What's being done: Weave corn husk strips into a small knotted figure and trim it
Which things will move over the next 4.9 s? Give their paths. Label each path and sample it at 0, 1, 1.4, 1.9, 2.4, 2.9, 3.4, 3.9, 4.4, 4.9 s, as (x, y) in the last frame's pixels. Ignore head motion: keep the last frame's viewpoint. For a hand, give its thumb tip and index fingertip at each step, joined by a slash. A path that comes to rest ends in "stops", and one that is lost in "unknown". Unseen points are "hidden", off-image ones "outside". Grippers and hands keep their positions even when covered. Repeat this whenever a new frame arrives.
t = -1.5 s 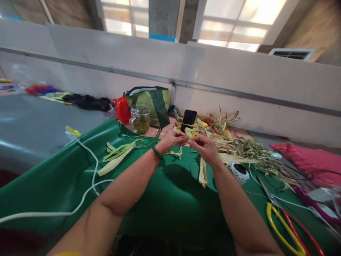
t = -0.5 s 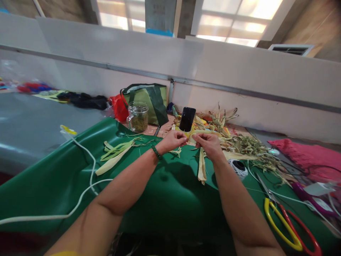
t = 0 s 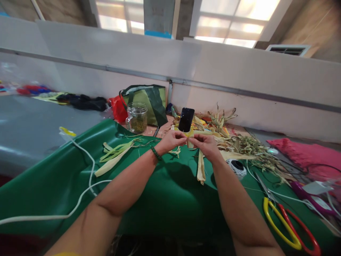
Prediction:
pale corn husk strip: (189, 139) (256, 131) (191, 137) (186, 137) (191, 136) (192, 140) (187, 139) (183, 139) (182, 140) (185, 139)
left hand: (190, 140)/(186, 142) (154, 113)/(153, 116) (179, 134)/(178, 134) (191, 135)/(181, 139) (191, 143)/(184, 143) (190, 144)/(184, 143) (189, 145)/(185, 143) (187, 139)/(183, 139) (190, 142)/(187, 140) (188, 139)/(183, 140)
right hand: (188, 138)/(192, 142) (247, 125)/(252, 127) (187, 137)/(191, 145) (185, 140)/(188, 147) (187, 137)/(191, 144) (185, 140)/(189, 141) (186, 141)/(190, 140) (184, 141)/(183, 142) (185, 141)/(192, 140) (185, 140)/(187, 139)

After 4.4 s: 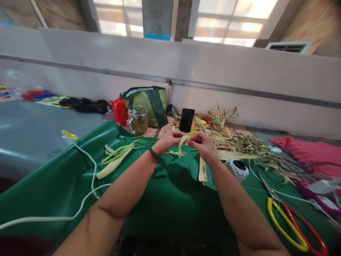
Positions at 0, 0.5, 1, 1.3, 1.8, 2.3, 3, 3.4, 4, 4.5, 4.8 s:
pale corn husk strip: (183, 141) (185, 139) (187, 139) (194, 137) (197, 138) (188, 139) (191, 137) (191, 138) (187, 137) (192, 138) (195, 138)
left hand: (191, 142)/(188, 140) (189, 140)/(184, 141) (190, 139)/(186, 139) (192, 137)/(189, 140) (193, 138)/(186, 141) (193, 137)/(186, 139) (193, 134)/(185, 139) (191, 133)/(184, 140) (192, 135)/(185, 139) (193, 134)/(185, 141) (196, 136)/(188, 140)

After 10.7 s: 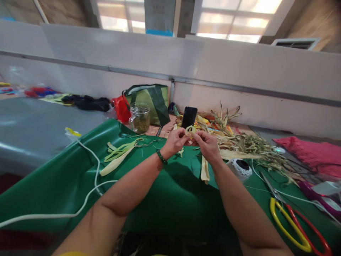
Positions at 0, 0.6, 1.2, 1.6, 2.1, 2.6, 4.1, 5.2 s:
pale corn husk strip: (191, 131) (197, 132) (198, 135) (190, 132) (195, 133) stops

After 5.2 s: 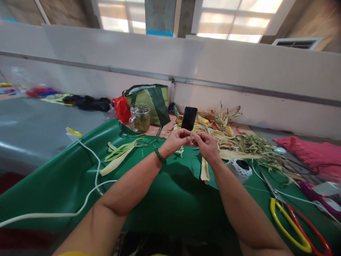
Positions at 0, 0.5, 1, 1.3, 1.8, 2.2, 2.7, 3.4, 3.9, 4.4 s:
pale corn husk strip: (193, 134) (192, 133) (193, 133) (194, 133) (196, 134) (196, 136) (191, 139) (188, 128) (188, 130) (193, 136)
scissors with yellow and red handles: (281, 203) (281, 203) (281, 203) (281, 203) (281, 203) (281, 203) (281, 203) (281, 203) (284, 216) outside
left hand: (197, 137)/(192, 137) (196, 135)/(190, 137) (195, 133)/(189, 138) (196, 135)/(191, 136) (196, 136)/(191, 136) (197, 137)/(191, 137) (193, 137)/(188, 137) (184, 131)/(182, 130) (186, 132)/(182, 131) (195, 137)/(190, 136)
right hand: (191, 134)/(192, 139) (192, 135)/(192, 139) (191, 136)/(192, 138) (191, 134)/(192, 138) (193, 134)/(195, 137) (200, 134)/(199, 138) (189, 137)/(189, 136) (271, 170)/(268, 173) (291, 237)/(295, 217) outside/(272, 242)

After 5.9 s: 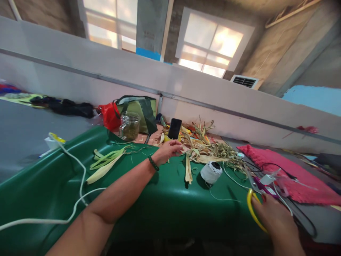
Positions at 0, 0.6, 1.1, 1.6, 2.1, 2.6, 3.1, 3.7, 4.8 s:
pale corn husk strip: (184, 149) (177, 142) (177, 140) (178, 145) (181, 142) (184, 140) (184, 142) stops
scissors with yellow and red handles: (255, 192) (239, 189) stops
small knotted corn husk figure: (168, 157) (168, 157) (168, 157) (168, 157) (172, 153) (175, 149) (176, 146) stops
left hand: (186, 147)/(180, 146) (181, 140)/(175, 141) (179, 140)/(174, 141) (181, 145)/(176, 146) unknown
right hand: (249, 193)/(255, 198) (203, 158)/(201, 156) (177, 141)/(177, 143) (178, 146)/(179, 147) (181, 144)/(179, 144) (185, 140)/(184, 140) (184, 142)/(185, 142) (184, 141)/(184, 142) (180, 142)/(178, 143)

